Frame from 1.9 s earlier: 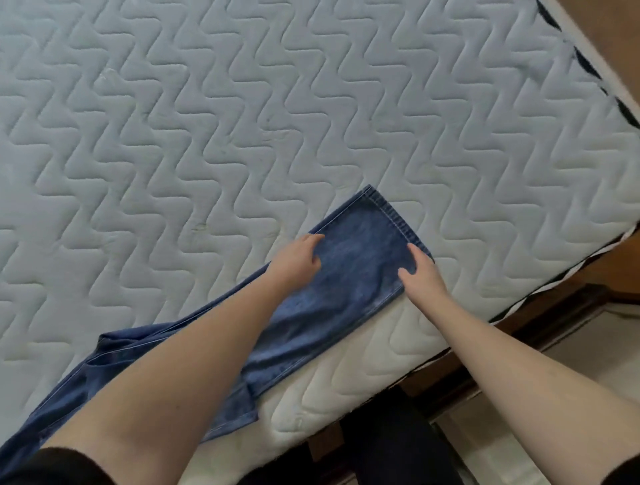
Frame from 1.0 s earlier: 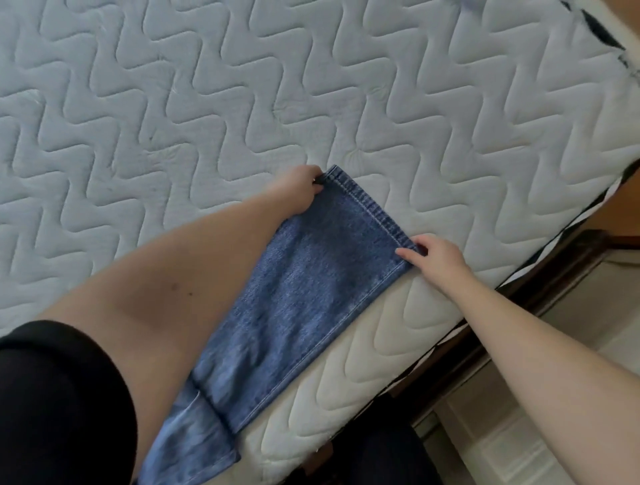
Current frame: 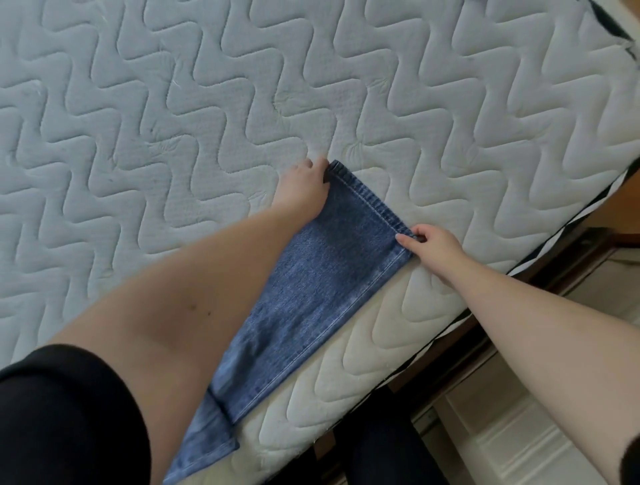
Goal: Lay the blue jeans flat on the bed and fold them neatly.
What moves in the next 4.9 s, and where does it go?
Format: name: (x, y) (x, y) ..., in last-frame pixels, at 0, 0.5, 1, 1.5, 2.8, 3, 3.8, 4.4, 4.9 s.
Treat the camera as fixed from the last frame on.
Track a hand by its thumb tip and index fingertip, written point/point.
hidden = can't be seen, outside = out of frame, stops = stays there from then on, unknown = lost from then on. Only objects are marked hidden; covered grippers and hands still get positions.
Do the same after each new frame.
blue jeans: (275, 320) (219, 353) (219, 353) (205, 375) (187, 432) (235, 374) (293, 309) (322, 288) (272, 319)
left hand: (324, 180)/(321, 167) (179, 327)/(183, 301) (101, 450)/(59, 423) (82, 430)/(74, 420) (112, 417)/(121, 408) (244, 265)/(238, 267) (332, 178)/(321, 176) (382, 138)/(378, 127) (283, 249)/(279, 231)
right hand: (395, 235)/(402, 245) (353, 291)/(360, 263) (164, 443)/(156, 406) outside/(134, 441) (319, 454)/(333, 449) (396, 339)/(399, 338) (397, 243)/(406, 238) (456, 210)/(467, 200) (421, 259)/(415, 249)

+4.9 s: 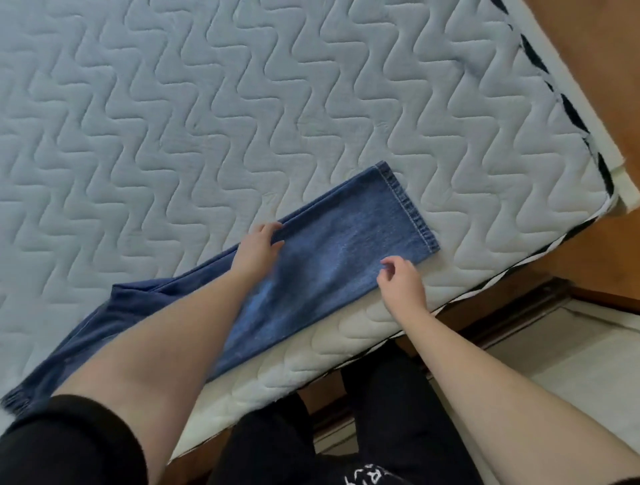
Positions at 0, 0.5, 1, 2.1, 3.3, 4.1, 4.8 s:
blue jeans: (265, 305) (265, 305) (237, 313) (244, 317) (227, 328) (286, 301) (286, 301)
left hand: (280, 243)/(280, 228) (169, 331)/(172, 312) (132, 311)/(134, 291) (125, 290)/(122, 288) (121, 330)/(118, 322) (112, 348)/(118, 325) (141, 325)/(116, 313)
right hand: (385, 271)/(383, 263) (260, 317)/(256, 310) (173, 310)/(175, 291) (172, 289)/(181, 291) (145, 319)/(135, 298) (156, 335)/(141, 319) (185, 309)/(180, 281)

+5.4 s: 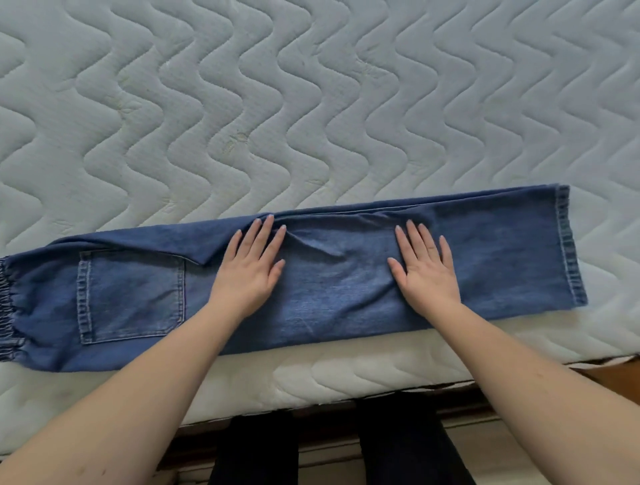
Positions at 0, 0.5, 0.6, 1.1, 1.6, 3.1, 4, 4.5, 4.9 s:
blue jeans: (305, 280) (305, 280) (305, 280) (383, 268) (399, 248) (204, 286) (195, 291) (190, 287) (262, 298)
left hand: (279, 260)/(277, 228) (389, 236)/(381, 209) (397, 221)/(385, 207) (388, 200)/(386, 199) (436, 257)/(445, 222) (199, 255)/(192, 258) (197, 235)/(181, 233) (275, 243)/(283, 217) (366, 229)/(359, 195)
right hand: (393, 258)/(403, 225) (508, 259)/(552, 241) (528, 256)/(572, 245) (546, 255)/(557, 261) (532, 253)/(539, 229) (214, 319)/(207, 308) (285, 345)/(281, 304) (351, 298)/(372, 268) (363, 295)/(371, 297)

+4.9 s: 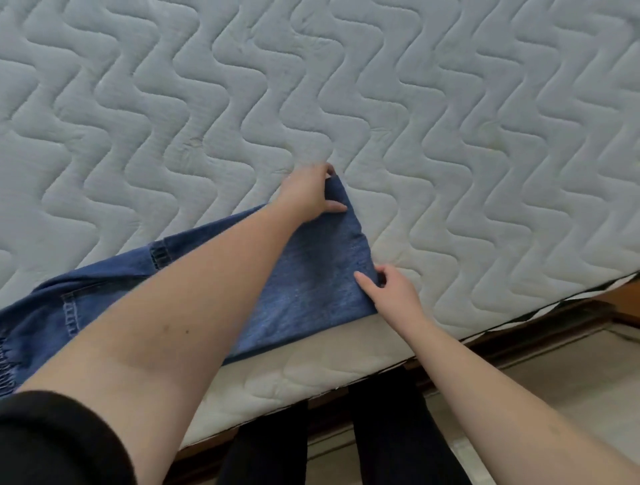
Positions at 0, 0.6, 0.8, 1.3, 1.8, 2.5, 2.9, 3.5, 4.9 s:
blue jeans: (255, 300) (257, 294) (194, 299) (194, 299) (194, 299) (208, 293) (159, 322) (92, 372) (267, 275)
left hand: (342, 208)/(329, 175) (343, 190)/(327, 186) (323, 175)/(318, 162) (221, 288)/(214, 272) (199, 330)/(191, 325) (18, 354)/outside outside (86, 341)/(55, 262) (258, 221)/(246, 215)
right hand: (354, 275)/(363, 275) (368, 278)/(388, 298) (367, 257)/(371, 256) (314, 212)/(307, 206) (179, 249)/(169, 251) (171, 249)/(158, 259) (176, 241)/(164, 253) (199, 235)/(178, 248) (315, 237)/(330, 211)

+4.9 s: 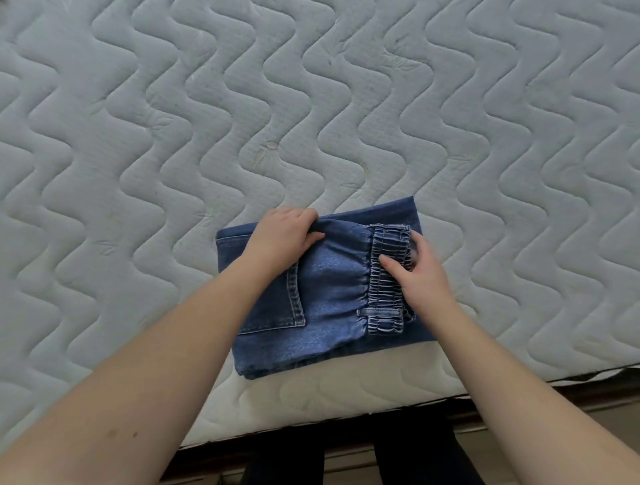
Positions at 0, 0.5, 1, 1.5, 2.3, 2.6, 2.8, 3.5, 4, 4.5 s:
blue jeans: (325, 288) (326, 285) (326, 285) (322, 284) (320, 283) (326, 287) (326, 287) (328, 286) (328, 295) (416, 417)
left hand: (321, 231)/(309, 223) (329, 230)/(314, 232) (318, 273)/(319, 242) (369, 343)/(371, 298) (393, 327)/(383, 284) (388, 327)/(383, 286) (385, 329)/(386, 281) (234, 274)/(243, 280) (259, 300)/(236, 281) (269, 403)/(226, 352)
right hand: (378, 257)/(395, 233) (359, 253)/(364, 220) (351, 288)/(360, 249) (414, 298)/(412, 290) (436, 301)/(426, 307) (380, 249)/(379, 219) (369, 237)/(368, 205) (377, 265)/(401, 250) (375, 278)/(396, 244) (527, 366)/(572, 310)

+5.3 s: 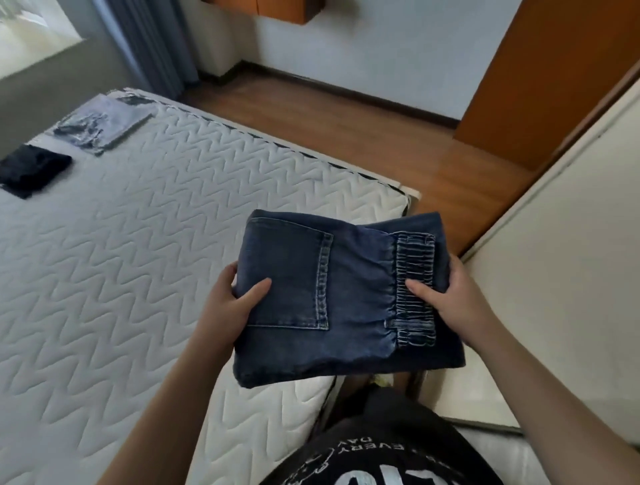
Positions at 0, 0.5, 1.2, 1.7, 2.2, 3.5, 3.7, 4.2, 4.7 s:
blue jeans: (348, 296) (415, 243) (445, 213) (451, 170) (439, 114) (439, 67) (441, 54) (446, 17) (420, 13)
left hand: (269, 279)/(256, 264) (358, 216)/(343, 204) (406, 177)/(394, 175) (410, 140)/(402, 139) (400, 107)/(391, 101) (402, 64)/(395, 61) (405, 52)/(397, 50) (415, 19)/(404, 22) (391, 20)/(380, 28)
right hand: (404, 282)/(422, 252) (461, 238)/(480, 222) (482, 224)/(505, 217) (487, 173)/(508, 168) (464, 109)/(472, 101) (455, 64)/(459, 54) (458, 52)/(460, 44) (464, 16)/(462, 13) (433, 4)/(427, 2)

